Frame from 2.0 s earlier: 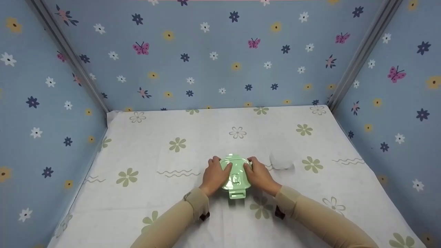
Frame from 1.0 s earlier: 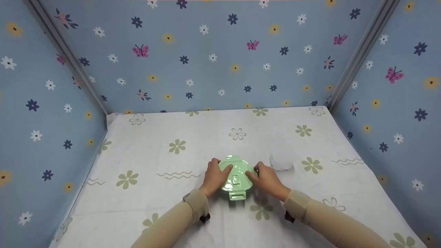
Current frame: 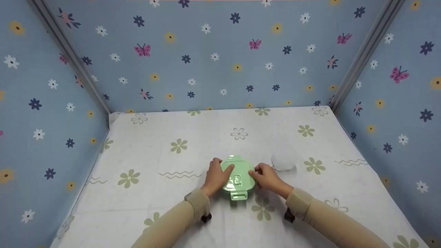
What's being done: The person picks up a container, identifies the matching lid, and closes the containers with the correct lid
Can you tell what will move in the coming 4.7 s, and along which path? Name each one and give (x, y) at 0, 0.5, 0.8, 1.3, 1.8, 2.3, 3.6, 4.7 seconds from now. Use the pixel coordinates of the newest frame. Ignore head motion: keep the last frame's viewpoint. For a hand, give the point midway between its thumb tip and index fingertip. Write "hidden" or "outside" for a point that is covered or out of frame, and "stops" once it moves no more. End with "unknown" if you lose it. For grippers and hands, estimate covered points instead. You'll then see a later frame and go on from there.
left hand: (223, 160) (223, 160) (223, 160) (223, 161) (223, 160) (220, 162) (213, 171) (216, 174)
right hand: (246, 169) (245, 170) (246, 169) (237, 163) stops

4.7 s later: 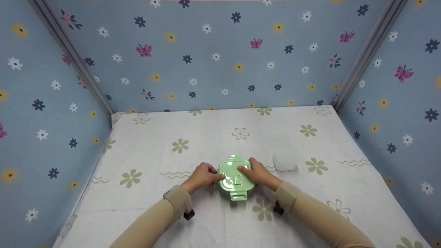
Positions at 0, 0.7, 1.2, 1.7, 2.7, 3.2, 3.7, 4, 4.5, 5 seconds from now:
left hand: (216, 174) (217, 174) (216, 174) (218, 174) (219, 171) (220, 175) (219, 173) (217, 170) (214, 163) (214, 156)
right hand: (237, 164) (237, 164) (237, 164) (238, 163) (238, 162) (236, 159) (238, 159) (240, 158) (243, 158) (245, 160)

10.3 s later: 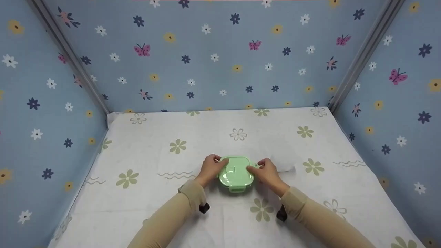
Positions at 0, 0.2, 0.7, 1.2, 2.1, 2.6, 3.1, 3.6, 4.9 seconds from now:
right hand: (248, 163) (248, 164) (246, 164) (245, 164) (245, 164) (246, 164) (246, 164) (246, 165) (240, 159)

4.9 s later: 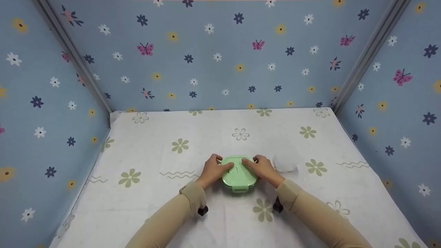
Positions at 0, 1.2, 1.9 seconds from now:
left hand: (223, 158) (217, 167) (217, 167)

